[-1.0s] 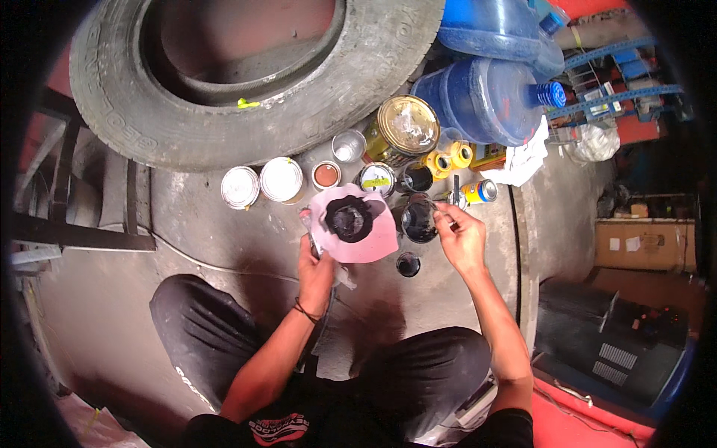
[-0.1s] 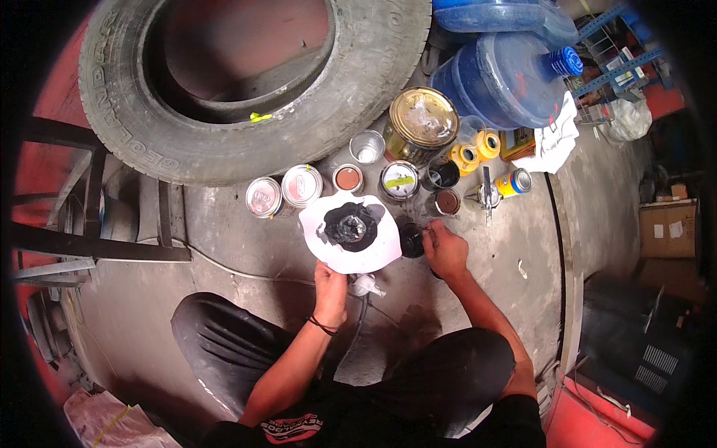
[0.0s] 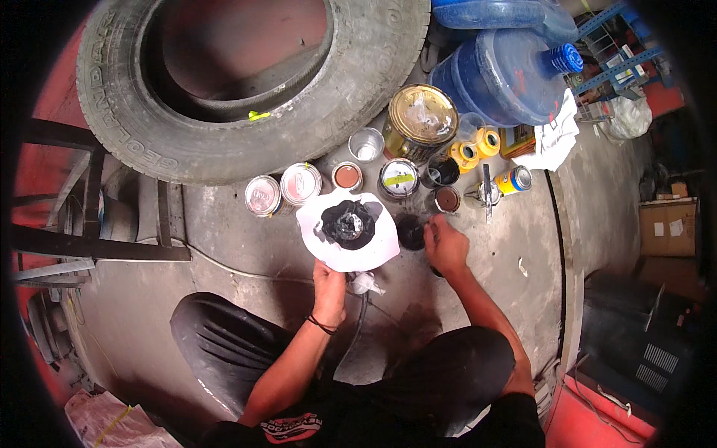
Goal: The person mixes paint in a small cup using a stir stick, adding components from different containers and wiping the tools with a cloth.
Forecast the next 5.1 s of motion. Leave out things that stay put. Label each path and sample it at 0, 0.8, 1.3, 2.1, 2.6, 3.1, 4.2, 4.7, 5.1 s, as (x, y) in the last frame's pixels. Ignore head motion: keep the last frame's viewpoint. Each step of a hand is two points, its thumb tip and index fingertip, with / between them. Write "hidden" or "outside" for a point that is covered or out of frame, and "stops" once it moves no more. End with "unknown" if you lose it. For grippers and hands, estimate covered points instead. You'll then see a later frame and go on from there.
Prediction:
paint spray gun with metal cup: hidden hidden (347, 256) (407, 220) (415, 220) (415, 219) (429, 231) stops
paint-stained paper strainer cone: (348, 230) (365, 228) (377, 225) (450, 215) (480, 207) (474, 214) (486, 229) stops
clear plastic cup with black paint: (411, 232) (423, 211) stops
left hand: (343, 253)/(339, 247) (353, 246)/(358, 243) (363, 247)/(360, 240) (403, 246)/(393, 239) (408, 246)/(394, 236) (407, 246)/(390, 234) (421, 258)/(408, 247) (419, 255)/(402, 239) (417, 255)/(401, 240)
right hand: (427, 226)/(432, 221) (437, 207)/(444, 203) (440, 205)/(440, 206) (481, 216)/(475, 218) (505, 215)/(499, 219) (498, 221)/(491, 226) (508, 238)/(501, 240) stops

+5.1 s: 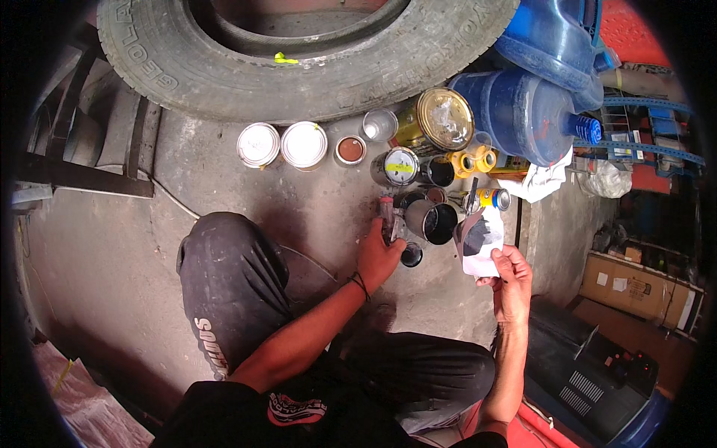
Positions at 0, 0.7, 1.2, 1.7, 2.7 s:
paint spray gun with metal cup: (412, 220) (411, 218) (411, 219) (411, 217) (379, 194)
paint-stained paper strainer cone: (479, 239) (483, 240) (483, 240) (484, 240) (462, 219)
left hand: (399, 241)/(385, 223) (398, 241)/(386, 225) (397, 240)/(386, 227) (397, 240)/(386, 226) (373, 220)/(369, 208)
right hand: (497, 250)/(489, 249) (502, 252)/(494, 249) (500, 251)/(492, 249) (503, 251)/(495, 249) (468, 231)/(463, 228)

